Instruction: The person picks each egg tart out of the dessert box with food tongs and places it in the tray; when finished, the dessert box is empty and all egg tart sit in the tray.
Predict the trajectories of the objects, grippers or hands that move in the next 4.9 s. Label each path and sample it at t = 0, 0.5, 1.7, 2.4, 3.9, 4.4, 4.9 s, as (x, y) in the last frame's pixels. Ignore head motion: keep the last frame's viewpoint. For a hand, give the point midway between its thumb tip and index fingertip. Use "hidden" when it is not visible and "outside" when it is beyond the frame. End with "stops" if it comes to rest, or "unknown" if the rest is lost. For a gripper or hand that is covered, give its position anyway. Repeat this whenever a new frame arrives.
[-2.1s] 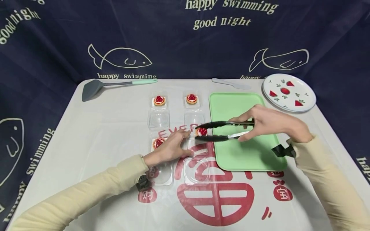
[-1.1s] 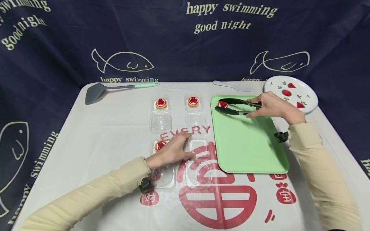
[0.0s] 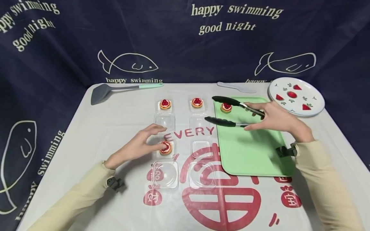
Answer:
black and steel food tongs: (241, 116) (209, 132) (182, 140) (203, 133) (271, 112) (270, 113) (273, 109)
egg tart with red topping: (165, 148) (165, 148) (165, 148) (178, 136) (252, 106) stops
left hand: (169, 138) (162, 146) (163, 147) (163, 150) (163, 147) (163, 128) (190, 100)
right hand: (248, 116) (219, 131) (192, 144) (211, 135) (282, 116) (280, 116) (283, 110)

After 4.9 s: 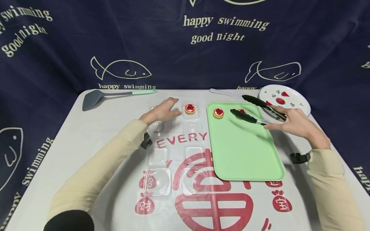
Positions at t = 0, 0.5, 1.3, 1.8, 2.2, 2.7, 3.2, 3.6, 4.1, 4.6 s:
black and steel food tongs: (262, 114) (233, 106) (208, 103) (206, 105) (215, 103) (240, 122) (247, 134) (245, 134) (245, 135) (245, 131)
egg tart with red topping: (190, 109) (190, 109) (190, 109) (189, 109) (194, 103) (216, 121) (223, 134) stops
left hand: (183, 105) (188, 108) (189, 108) (189, 110) (189, 112) (189, 109) (189, 108) (189, 108) (189, 108) (181, 101)
right hand: (272, 116) (241, 107) (216, 104) (213, 105) (223, 105) (249, 124) (255, 136) (253, 136) (253, 136) (254, 133)

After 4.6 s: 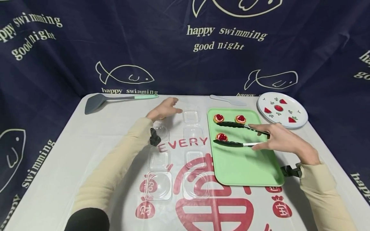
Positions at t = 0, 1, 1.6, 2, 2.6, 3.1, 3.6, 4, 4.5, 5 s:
black and steel food tongs: (245, 135) (196, 112) (178, 107) (173, 106) (173, 107) (197, 110) (244, 128) (265, 139) (267, 142) (293, 147)
egg tart with red topping: (159, 114) (159, 114) (159, 114) (158, 114) (158, 112) (177, 111) (222, 126) (242, 134) (243, 137) (244, 137)
left hand: (182, 105) (156, 112) stops
right hand: (253, 137) (204, 113) (185, 106) (180, 106) (180, 107) (205, 110) (253, 131) (276, 142) (277, 145) (298, 146)

